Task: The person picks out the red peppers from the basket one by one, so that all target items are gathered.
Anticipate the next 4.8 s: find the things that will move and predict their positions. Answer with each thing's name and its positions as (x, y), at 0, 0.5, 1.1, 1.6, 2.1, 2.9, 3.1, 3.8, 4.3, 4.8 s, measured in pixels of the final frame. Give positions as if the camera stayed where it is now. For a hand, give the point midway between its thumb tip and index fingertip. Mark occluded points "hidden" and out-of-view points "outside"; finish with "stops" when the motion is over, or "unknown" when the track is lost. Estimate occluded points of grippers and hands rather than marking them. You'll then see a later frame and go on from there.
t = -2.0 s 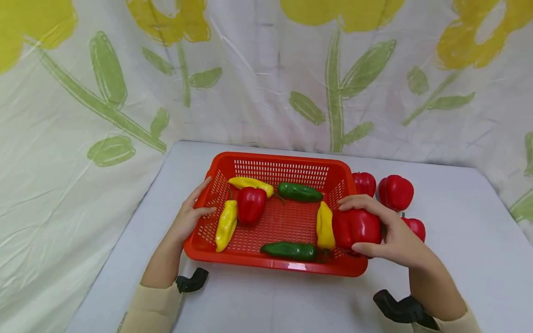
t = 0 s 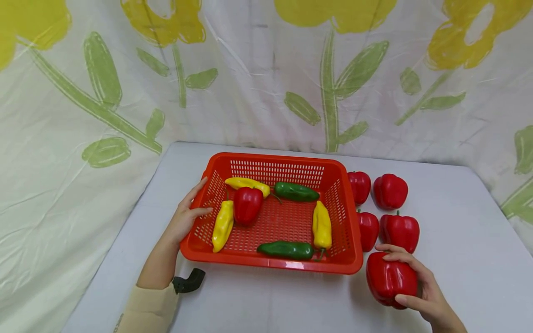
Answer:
red bell pepper: (391, 278) (372, 287) (366, 289) stops
right hand: (380, 272) (362, 280) (356, 284) (352, 284) (357, 284) (368, 275) (371, 269) (367, 240) (356, 224) (346, 196)

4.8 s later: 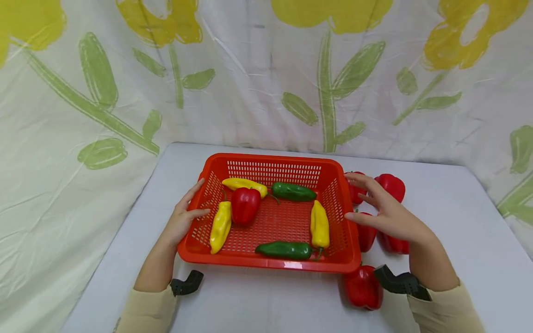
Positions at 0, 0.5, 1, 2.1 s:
right hand: (343, 196) (309, 184) (283, 178) (240, 192)

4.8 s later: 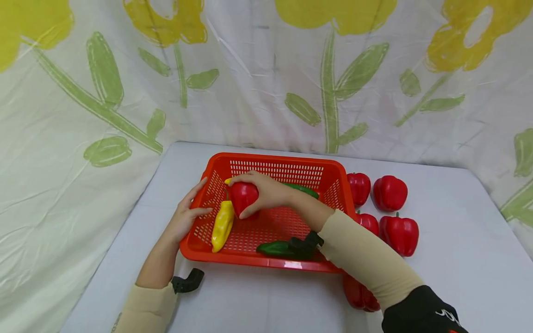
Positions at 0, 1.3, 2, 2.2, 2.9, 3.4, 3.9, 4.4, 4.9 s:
red bell pepper: (245, 199) (291, 207) (318, 220) (325, 227) (355, 240) (391, 252) (412, 265) (422, 281) (421, 290)
right hand: (230, 200) (275, 207) (304, 220) (313, 227) (344, 244) (379, 252) (402, 262) (410, 276) (409, 283)

